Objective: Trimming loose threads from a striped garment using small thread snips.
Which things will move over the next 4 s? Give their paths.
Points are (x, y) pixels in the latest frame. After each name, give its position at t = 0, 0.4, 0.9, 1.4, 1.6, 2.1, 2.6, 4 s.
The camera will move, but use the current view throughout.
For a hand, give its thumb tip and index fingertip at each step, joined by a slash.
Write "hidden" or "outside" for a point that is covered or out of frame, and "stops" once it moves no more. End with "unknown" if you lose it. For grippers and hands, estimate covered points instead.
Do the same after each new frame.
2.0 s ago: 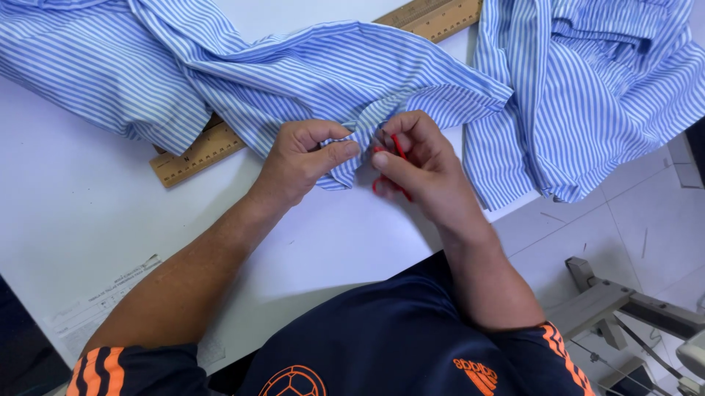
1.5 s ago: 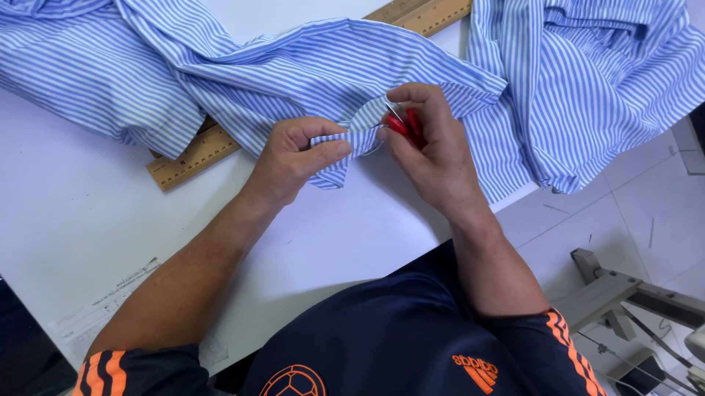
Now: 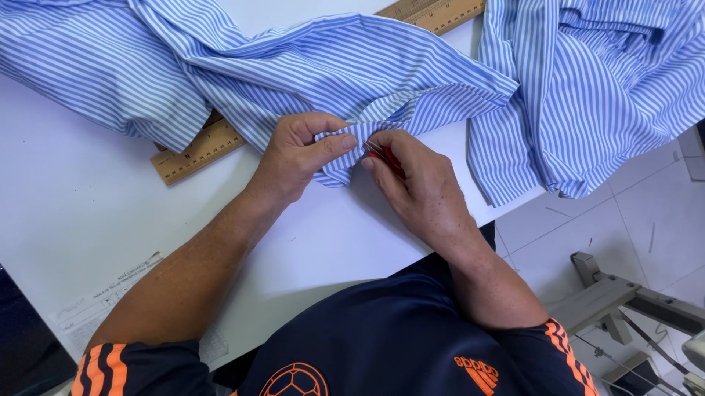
right hand: (367, 157)/(367, 145) (369, 159)/(366, 145) (368, 157)/(367, 144) (367, 158)/(371, 149) (387, 145)/(368, 152) (372, 157)/(363, 148) (378, 154)/(369, 142) (383, 146)/(362, 159)

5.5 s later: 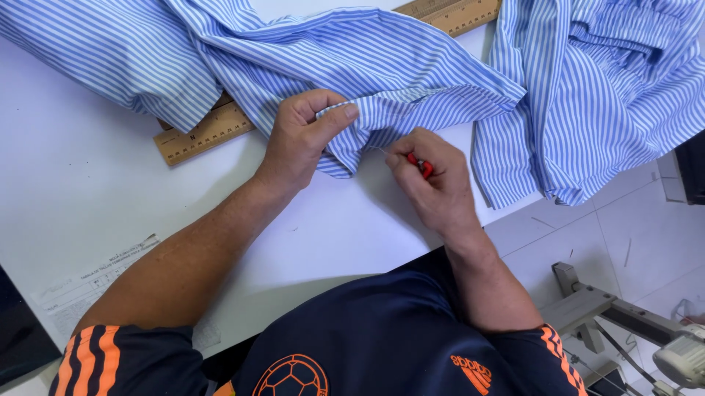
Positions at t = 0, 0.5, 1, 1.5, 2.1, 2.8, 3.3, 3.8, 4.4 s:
red thread snips: (420, 165) hidden hidden hidden hidden hidden hidden hidden (447, 151)
blue and white striped garment: (322, 65) (329, 57) (331, 46) (326, 49) (329, 48) (321, 48) (326, 49) (312, 52) (347, 73)
left hand: (358, 105)/(355, 118) (363, 105)/(361, 116) (366, 102)/(361, 116) (363, 106)/(361, 120) (369, 107)/(367, 120) (366, 108)/(365, 127) (369, 105)/(366, 124) (356, 102)/(357, 116) (355, 136)/(369, 128)

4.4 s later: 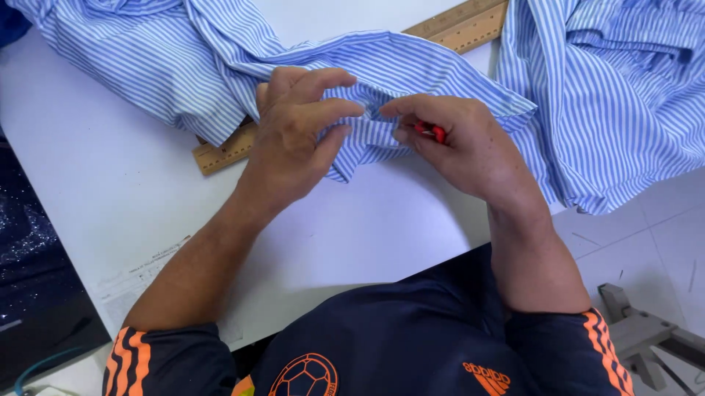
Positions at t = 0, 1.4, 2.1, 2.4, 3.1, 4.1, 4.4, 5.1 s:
red thread snips: (431, 132) (383, 151) (377, 145) (378, 144) (376, 143) (375, 144) (376, 142) (380, 149)
left hand: (347, 124)/(360, 117) (356, 124)/(356, 134) stops
right hand: (397, 130)/(382, 109) (364, 153)/(368, 148) (368, 146)/(364, 134) stops

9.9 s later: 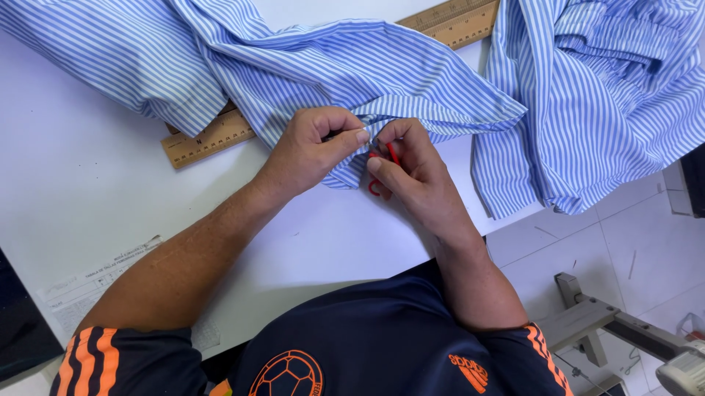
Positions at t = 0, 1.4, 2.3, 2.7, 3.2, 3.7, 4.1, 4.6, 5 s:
red thread snips: (384, 164) (389, 156) (395, 173) (391, 159) (387, 158) (387, 154) (388, 156) (392, 164) (393, 168)

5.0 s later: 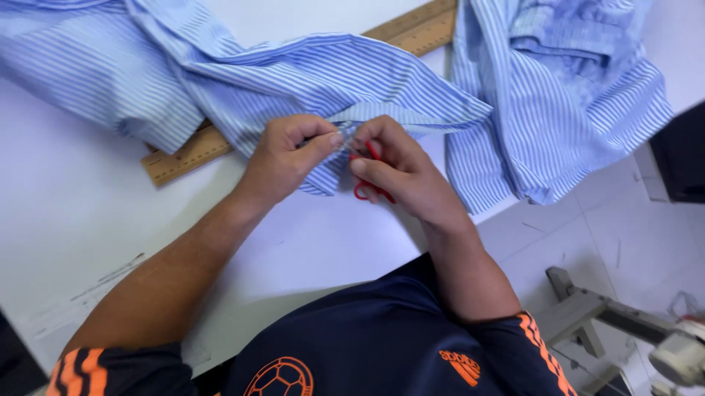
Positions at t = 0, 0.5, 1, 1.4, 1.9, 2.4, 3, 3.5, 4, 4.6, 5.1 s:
red thread snips: (370, 172) (374, 171) (378, 166) (383, 176) (383, 177) (431, 156) (407, 110) (407, 118) (388, 161) (375, 159) (375, 158)
blue and white striped garment: (298, 88) (302, 89) (302, 86) (302, 87) (299, 88) (297, 88) (313, 82) (310, 88) stops
right hand: (355, 161)/(356, 144) (358, 160)/(359, 143) (363, 163)/(364, 146) (370, 165)/(371, 146) (373, 166)/(371, 145) (417, 149)/(424, 117) (384, 123)/(394, 111) (378, 121)/(387, 101) (372, 164)/(377, 151) (359, 164)/(361, 148) (360, 165)/(365, 148)

